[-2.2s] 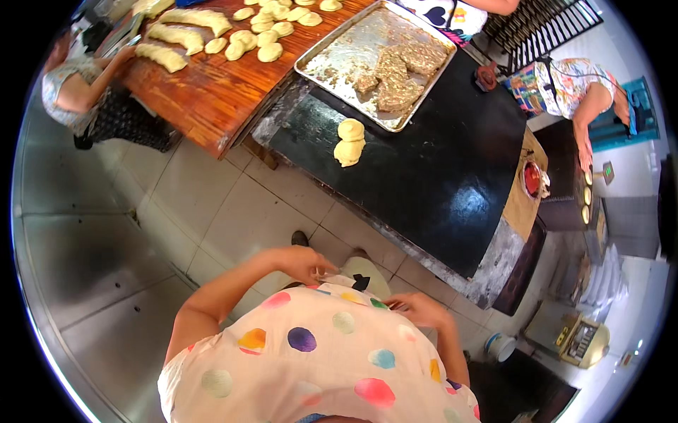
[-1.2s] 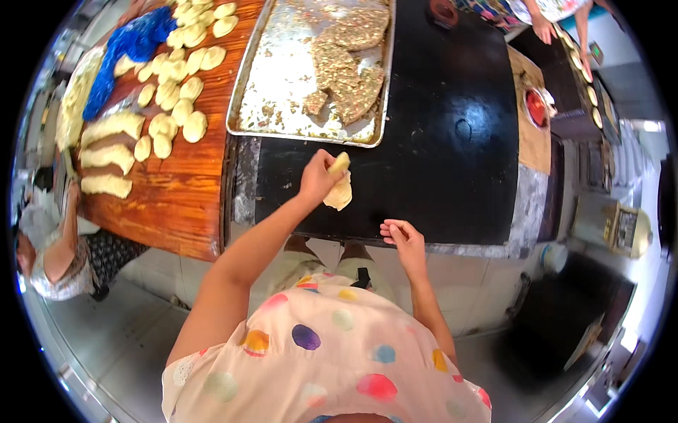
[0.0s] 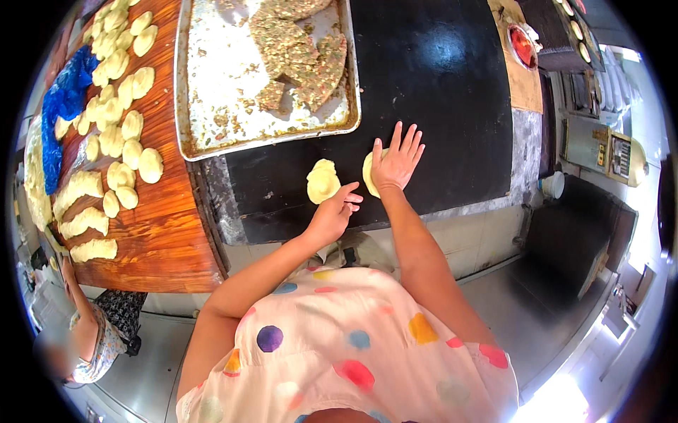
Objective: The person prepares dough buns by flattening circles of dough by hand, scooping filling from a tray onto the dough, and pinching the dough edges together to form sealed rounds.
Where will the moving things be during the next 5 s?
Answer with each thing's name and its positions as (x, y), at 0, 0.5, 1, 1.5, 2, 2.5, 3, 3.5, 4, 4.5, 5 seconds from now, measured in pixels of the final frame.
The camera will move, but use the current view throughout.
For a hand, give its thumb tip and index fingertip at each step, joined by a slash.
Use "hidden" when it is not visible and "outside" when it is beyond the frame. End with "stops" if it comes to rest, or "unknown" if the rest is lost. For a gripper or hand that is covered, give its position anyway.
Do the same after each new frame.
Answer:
round yellow dough piece: (373, 172) (378, 172) (376, 169) (381, 167) (299, 206) (249, 222) (224, 216) (223, 219) (205, 184) (245, 162) (303, 169)
portion of minced meat filling: (270, 96) (270, 96) (270, 96) (270, 96) (270, 96) (278, 97) (260, 116) (250, 109) (237, 107) (259, 146) (313, 158)
left hand: (347, 208)/(355, 186) (329, 218)/(335, 195) (329, 222)/(332, 201) (337, 205)/(343, 195) (290, 187)/(308, 177) (238, 217)/(251, 199) (213, 215)/(225, 193) (219, 217)/(230, 194) (198, 175)/(213, 156) (226, 147)/(245, 127) (293, 153)/(296, 131)
right hand: (378, 141)/(401, 123) (380, 125)/(404, 109) (377, 147)/(400, 127) (387, 160)/(397, 153) (314, 180)/(317, 169) (281, 93)/(270, 92) (261, 130)/(249, 94) (249, 120)/(240, 95) (233, 124)/(234, 96) (292, 121)/(274, 105) (326, 133)/(308, 119)

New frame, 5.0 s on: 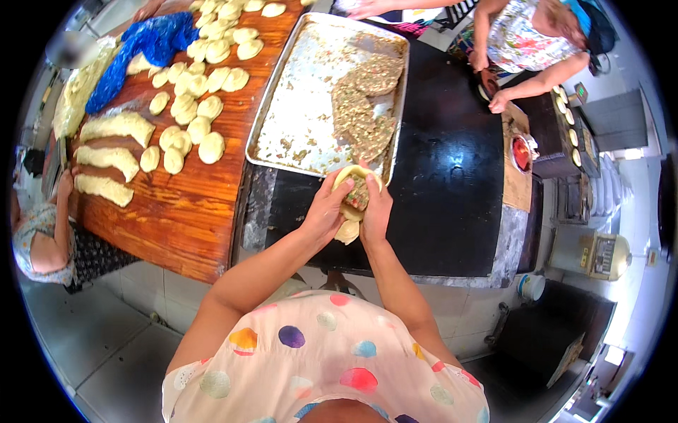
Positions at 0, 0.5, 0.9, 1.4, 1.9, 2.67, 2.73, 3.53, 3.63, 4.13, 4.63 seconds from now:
round yellow dough piece: (356, 191) (360, 187) (356, 185) (374, 183) (370, 192) (366, 194) (366, 195) (378, 219) (387, 217) (403, 226) (408, 225)
portion of minced meat filling: (357, 192) (364, 185) (358, 186) (379, 182) (370, 189) (370, 191) (371, 190) (384, 219) (395, 216) (413, 225) (419, 233)
left hand: (351, 180)/(353, 169) (354, 163)/(370, 168) (353, 159)/(361, 162) (370, 152)/(373, 150) (369, 163)/(381, 175) (367, 169)/(374, 174) (366, 167)/(373, 172) (388, 196)/(394, 198) (397, 200)/(400, 200) (423, 220)/(420, 207) (431, 222)/(428, 208)
right hand: (374, 176)/(363, 165) (385, 173)/(376, 165) (378, 171)/(372, 158) (401, 163)/(385, 156) (406, 173)/(385, 163) (392, 178)/(381, 169) (390, 179)/(378, 169) (366, 236)/(396, 190) (369, 230)/(403, 193) (386, 238)/(429, 201) (394, 245)/(446, 209)

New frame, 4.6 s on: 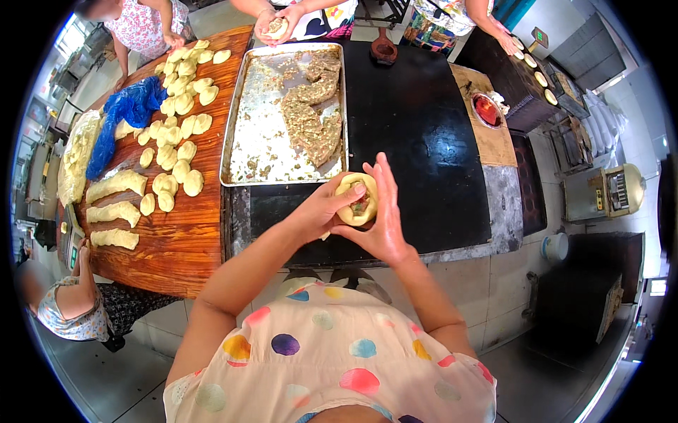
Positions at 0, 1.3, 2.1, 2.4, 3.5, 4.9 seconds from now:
round yellow dough piece: (356, 200) (360, 198) (347, 205) (350, 220) (402, 61) (402, 61)
irregular yellow dough piece: (325, 235) (325, 235) (325, 235) (325, 235) (330, 232) (359, 232)
left hand: (362, 186)/(368, 178) (303, 144)/(347, 139) (340, 177)/(357, 181) (345, 183)/(366, 186) (334, 232)/(327, 231) (318, 231)/(325, 228)
right hand: (337, 218)/(368, 168) (347, 184)/(354, 174) (329, 192)/(346, 153) (357, 195)/(349, 194) (377, 213)/(376, 206) (359, 200)/(374, 186)

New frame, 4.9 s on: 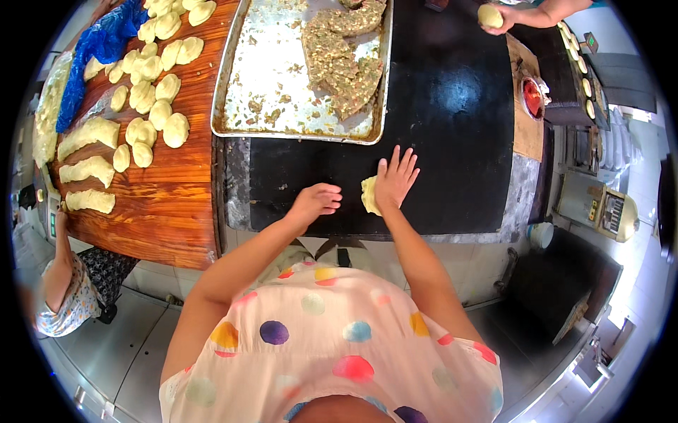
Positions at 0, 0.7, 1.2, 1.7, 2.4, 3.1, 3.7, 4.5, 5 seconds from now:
irregular yellow dough piece: (373, 195) (378, 195) (379, 192) (334, 201) (258, 199) (265, 177) (269, 142) (258, 157) (260, 154)
small lump of meat filling: hidden hidden hidden hidden hidden (326, 106) (317, 98) (283, 105) (283, 105)
left hand: (331, 196)/(338, 191) (319, 208)/(325, 207) (324, 206)/(331, 206) (325, 186)/(347, 193) (254, 190)/(270, 179) (261, 165)/(273, 157) (261, 127)/(278, 122) (248, 145)/(261, 139) (248, 142)/(262, 136)
right hand: (380, 161)/(399, 147) (367, 171)/(388, 153) (399, 189)/(410, 185) (329, 221)/(334, 207) (347, 124)/(342, 117) (331, 116)/(328, 95) (323, 109)/(316, 85) (354, 104)/(379, 91) (355, 117)/(371, 102)

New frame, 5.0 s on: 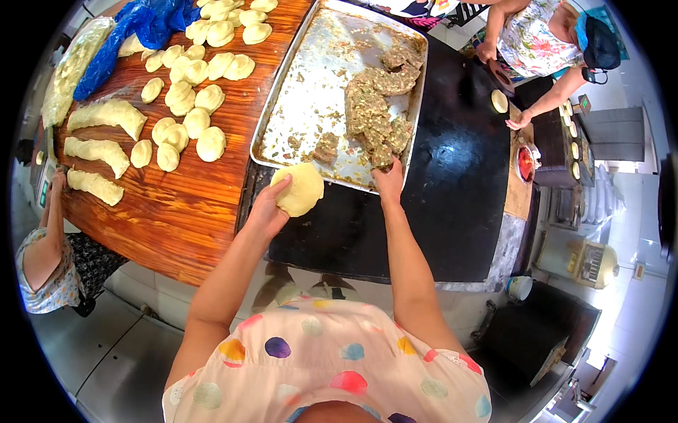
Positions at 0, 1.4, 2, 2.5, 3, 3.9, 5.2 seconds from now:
irregular yellow dough piece: (298, 189) (346, 175) (374, 167) (293, 175) (297, 185) (318, 180) (343, 188)
portion of minced meat filling: (382, 159) (355, 169) (374, 168) (287, 175) (282, 189) (313, 180) (343, 194)
left hand: (288, 175)/(298, 172) (347, 150)/(361, 151) (371, 153)/(378, 144) (274, 161)/(291, 155) (267, 173)/(294, 162) (299, 167)/(322, 157) (342, 181)/(340, 172)
right hand: (376, 169)/(390, 158) (357, 182)/(359, 148) (409, 160)/(386, 144) (382, 173)/(385, 164) (354, 170)/(357, 158) (338, 170)/(333, 160) (352, 178)/(349, 166)

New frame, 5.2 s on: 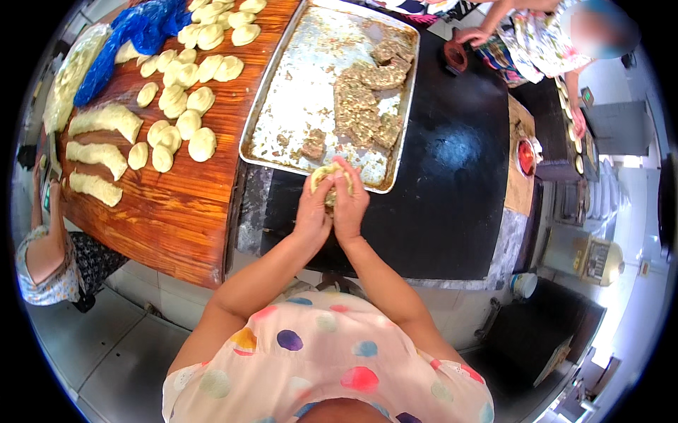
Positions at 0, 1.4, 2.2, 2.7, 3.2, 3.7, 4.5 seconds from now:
irregular yellow dough piece: (331, 184) (333, 196) (339, 197) (355, 201) (360, 191) (374, 215) (400, 232)
portion of minced meat filling: (331, 190) (333, 195) (340, 195) (357, 194) (364, 188) (377, 209) (403, 233)
left hand: (329, 177)/(329, 169) (323, 163)/(340, 172) (334, 172)/(347, 175) (339, 176)/(357, 177) (336, 154)/(362, 156) (383, 217)/(383, 186) (410, 214)/(413, 199)
right hand: (339, 174)/(337, 162) (351, 173)/(334, 168) (360, 179)/(350, 168) (385, 182)/(359, 176) (336, 212)/(384, 169) (345, 237)/(396, 179) (382, 227)/(416, 196)

